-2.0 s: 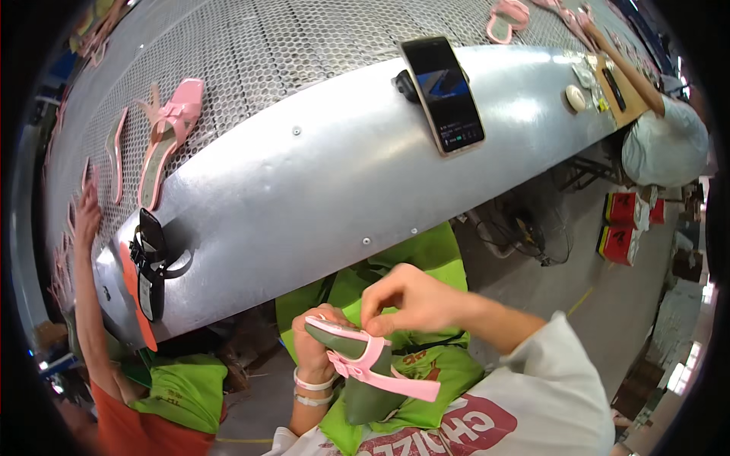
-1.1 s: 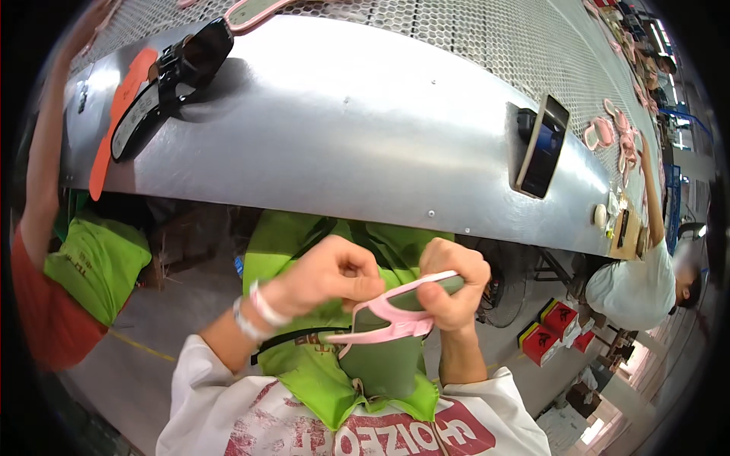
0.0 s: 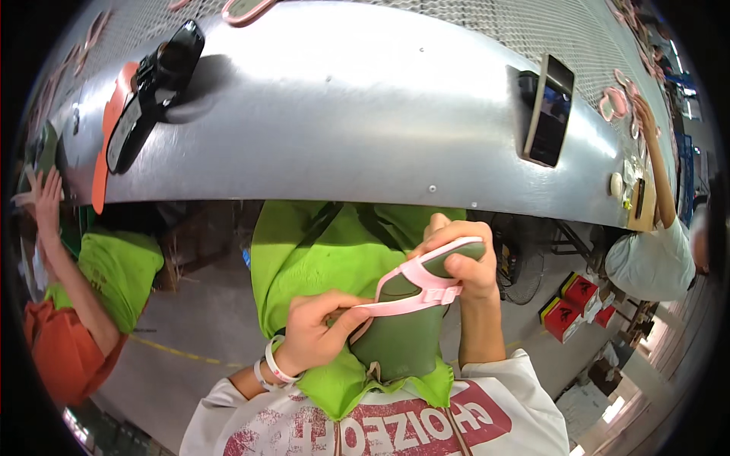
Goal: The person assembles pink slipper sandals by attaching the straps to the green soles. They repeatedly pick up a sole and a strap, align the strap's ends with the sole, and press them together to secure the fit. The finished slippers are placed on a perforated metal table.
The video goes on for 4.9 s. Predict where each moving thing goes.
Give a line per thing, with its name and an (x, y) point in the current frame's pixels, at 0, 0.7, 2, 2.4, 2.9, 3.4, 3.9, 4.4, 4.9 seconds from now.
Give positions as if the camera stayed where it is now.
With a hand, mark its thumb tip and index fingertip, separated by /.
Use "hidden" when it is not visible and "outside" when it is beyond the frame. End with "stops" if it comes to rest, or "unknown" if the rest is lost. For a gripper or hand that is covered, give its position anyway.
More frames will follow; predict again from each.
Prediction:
green shoe last: (407, 328) (407, 331) (328, 321) (332, 329) (343, 313) (344, 309) (333, 322) (352, 277) (319, 249)
pink sandal with buckle strap: (411, 291) (421, 294) (298, 281) (306, 286) (340, 272) (318, 277) (331, 282) (306, 205) outside
left hand: (364, 310)/(363, 308) (372, 305)/(373, 310) (330, 324)/(331, 271) (304, 330)/(354, 266) (361, 321)/(310, 229) (342, 317)/(305, 232) (335, 346)/(359, 287) (367, 304)/(347, 226) (320, 276)/(291, 215)
right hand: (446, 266)/(424, 249) (467, 268)/(444, 250) (378, 318)/(383, 312) (345, 299)/(348, 262) (359, 317)/(371, 270) (367, 318)/(368, 279) (368, 348)/(371, 278) (372, 298)/(396, 266) outside

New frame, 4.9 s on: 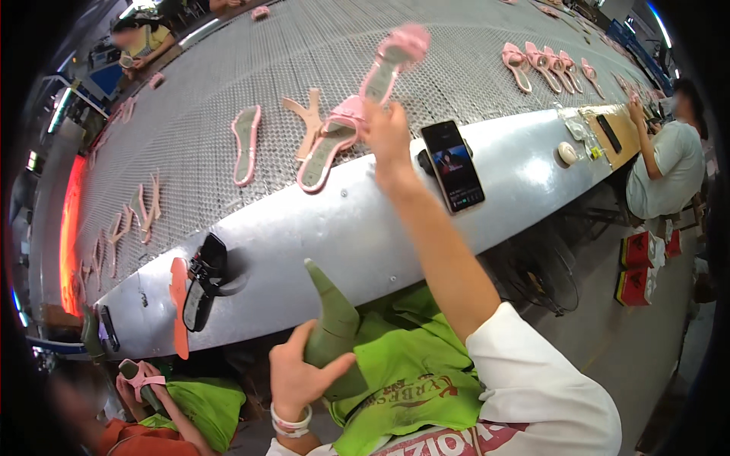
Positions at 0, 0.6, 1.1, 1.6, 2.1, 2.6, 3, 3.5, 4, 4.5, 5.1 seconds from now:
green shoe last: (333, 336) (270, 256) (270, 256) (270, 256) (270, 256) (270, 256) (270, 256) (270, 256) (270, 256) (270, 256) (225, 299)
pink sandal with buckle strap: (333, 139) (333, 132) (338, 128) (282, 139) (262, 148) (232, 154) (238, 149) (292, 135) (294, 153) stops
pink-edged green sole: (245, 144) (245, 144) (262, 121) (254, 128) (234, 111) (185, 100) (194, 92) (187, 123) (239, 207) (339, 305) (320, 306)
pink X-shaped strap: (308, 120) (308, 120) (314, 109) (245, 113) (205, 135) (181, 156) (192, 138) (172, 175) (224, 312) (216, 325) (206, 350)
left hand: (350, 357)/(321, 327) (275, 164)/(252, 148) (321, 127)/(284, 117) (254, 139)/(246, 132) (235, 149)/(230, 134) (196, 153)/(195, 138) (202, 138)/(202, 127) (195, 164)/(184, 148) (249, 291)/(231, 264) (231, 323)/(206, 306) (241, 331)/(226, 319)
right hand: (371, 96)/(365, 103) (301, 167)/(304, 173) (298, 169)/(302, 176) (293, 169)/(297, 175) (273, 187)/(282, 164) (254, 197)/(259, 175) (256, 192)/(263, 171) (289, 173)/(303, 154) (257, 215)/(239, 204) (352, 300)/(327, 302) (334, 306)/(318, 294)

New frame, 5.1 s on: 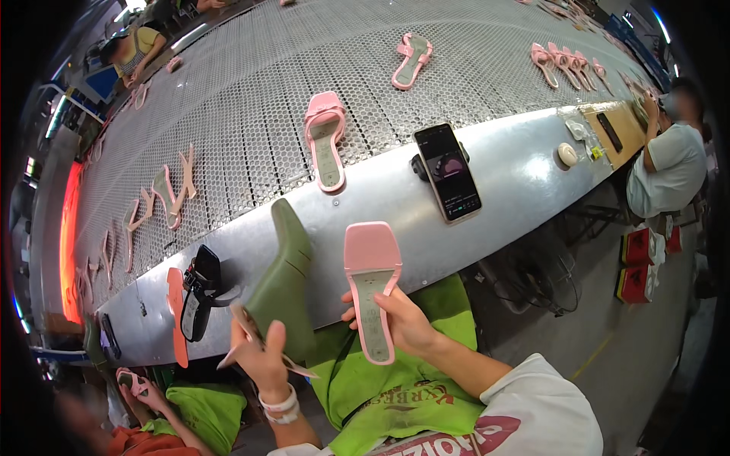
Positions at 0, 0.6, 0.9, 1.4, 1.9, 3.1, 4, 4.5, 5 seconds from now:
green shoe last: (283, 285) (363, 348) (357, 363) (347, 365) (341, 368) (328, 372) (321, 375) (328, 375) (309, 377)
pink-edged green sole: (373, 290) (361, 302) (349, 321) (339, 319) (333, 322) (319, 326) (310, 328) (312, 329) (292, 332)
pink X-shaped strap: (253, 342) (310, 383) (314, 372) (305, 369) (302, 376) (296, 382) (286, 385) (291, 388) (267, 391)
left hand: (281, 320)/(262, 308) (337, 370)/(327, 356) (340, 362)/(327, 355) (329, 358)/(320, 354) (319, 358)/(312, 350) (308, 365)/(301, 349) (299, 368)/(293, 353) (301, 370)/(294, 356) (274, 371)/(268, 366)
right hand: (377, 290)/(356, 280) (372, 358)/(350, 346) (364, 369)/(348, 361) (351, 364)/(336, 358) (345, 366)/(329, 359) (328, 367)/(318, 363) (324, 368)/(312, 373) (333, 370)/(316, 386) (318, 357)/(315, 355)

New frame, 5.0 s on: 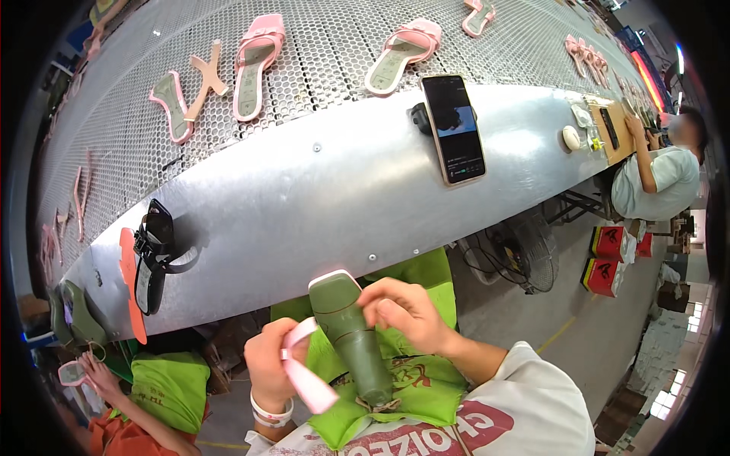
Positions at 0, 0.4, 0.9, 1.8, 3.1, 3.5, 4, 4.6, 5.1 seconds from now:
green shoe last: (351, 336) (332, 341) (332, 341) (332, 341) (319, 385) (327, 388) (324, 398) (328, 382) (329, 380)
pink-edged green sole: (331, 277) (311, 286) (311, 286) (311, 286) (304, 340) (320, 334) (309, 363) (315, 338) (317, 332)
pink X-shaped strap: (299, 363) (345, 351) (338, 350) (327, 340) (327, 374) (335, 363) (327, 390) (334, 365) (340, 358)
left hand: (308, 333)/(296, 327) (312, 376)/(308, 353) (288, 345)/(294, 345) (280, 323)/(290, 322) (292, 330)/(301, 338) (307, 344)/(308, 344) (312, 369)/(313, 368) (314, 379)/(312, 343) (316, 381)/(318, 373)
right hand: (375, 307)/(365, 306) (372, 324)/(371, 323) (366, 317)/(360, 320) (345, 298)/(340, 299) (334, 364)/(336, 343) (342, 343)/(352, 317) (313, 368)/(335, 348) (328, 353)/(309, 329) (334, 340)/(324, 329)

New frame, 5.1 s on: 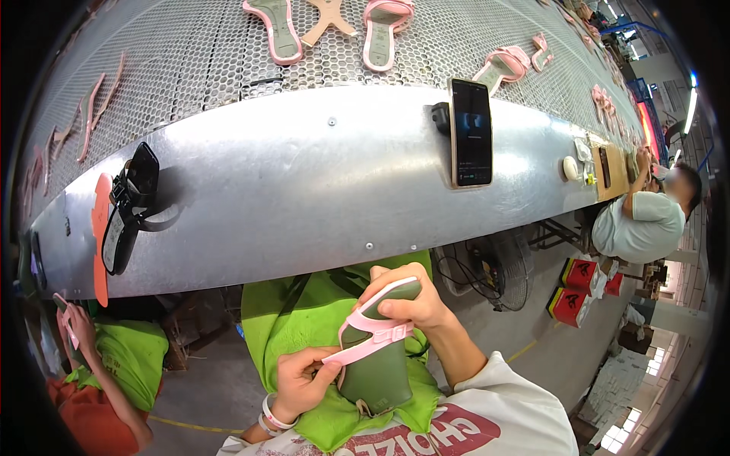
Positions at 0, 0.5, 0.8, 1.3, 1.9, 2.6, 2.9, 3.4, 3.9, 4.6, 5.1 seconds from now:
green shoe last: (378, 356) (366, 357) (385, 362) (393, 363) (358, 362) (325, 376) (324, 386) (332, 377) (328, 369) (299, 333) (358, 357)
pink-edged green sole: (371, 301) (362, 301) (376, 318) (387, 326) (345, 303) (297, 324) (303, 338) (331, 341) (334, 340) (299, 289) (477, 95)
pink X-shaped strap: (374, 336) (367, 335) (395, 333) (407, 336) (343, 351) (303, 351) (296, 364) (320, 359) (316, 352) (270, 308) (481, 10)
left hand: (337, 363)/(337, 355) (325, 358)/(329, 355) (350, 356)/(353, 356) (371, 356)/(370, 354) (350, 375)/(335, 332) (313, 377)/(324, 344) (309, 392)/(327, 335) (325, 385)/(325, 321) (342, 366)/(305, 311) (335, 351)/(306, 293) (366, 396)/(345, 345)
right hand: (382, 312)/(363, 302) (371, 311)/(357, 301) (419, 305)/(393, 296) (438, 313)/(411, 304) (330, 325)/(329, 303) (357, 353)/(362, 357) (344, 357)/(351, 353) (343, 373)/(344, 328) (362, 366)/(356, 321) (342, 368)/(358, 320) (494, 154)/(453, 149)

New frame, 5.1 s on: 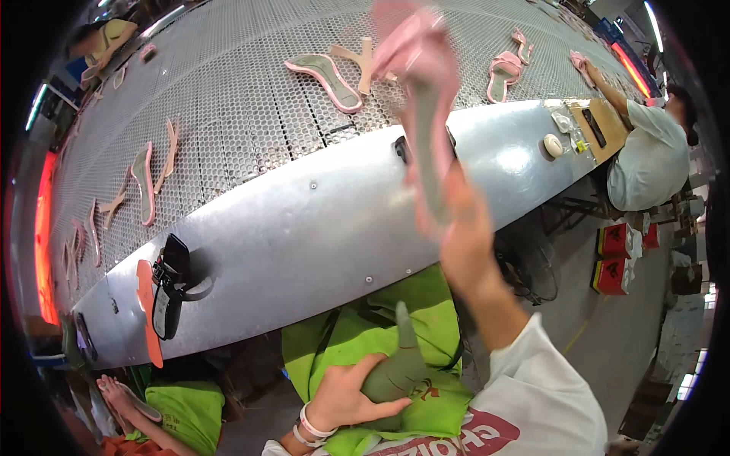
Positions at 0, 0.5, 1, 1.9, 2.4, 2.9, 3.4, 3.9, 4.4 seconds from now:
green shoe last: (395, 370) (238, 266) (238, 248) (228, 260) (320, 336) (380, 352) stops
pink-edged green sole: (428, 125) (460, 19) (460, 19) (460, 19) (460, 19) (460, 19) (460, 19) (460, 19) hidden
pink X-shaped strap: (408, 46) (472, 20) (472, 20) (472, 20) (472, 20) (472, 20) (472, 20) hidden hidden
pink-edged green sole: (326, 81) (326, 81) (299, 59) (307, 297) (297, 282) (360, 293) (360, 292) (353, 294) (353, 294)
pink X-shaped strap: (362, 62) (362, 62) (315, 43) (193, 287) (252, 325) (312, 354) (331, 334) (384, 369) (382, 347)
left hand: (406, 403)/(381, 362) (246, 305)/(215, 287) (246, 283)/(217, 268) (233, 310)/(212, 298) (284, 356)/(293, 346) (348, 347)/(336, 336) (336, 355)/(330, 346) (335, 367)/(339, 371) (326, 340)/(336, 342)
right hand: (451, 174)/(418, 180) (336, 59)/(354, 45) (310, 81)/(322, 67) (300, 329)/(303, 280) (314, 352)/(300, 308) (389, 347)/(354, 363) (405, 342)/(418, 287) (410, 339)/(401, 331) (401, 300)/(394, 303)

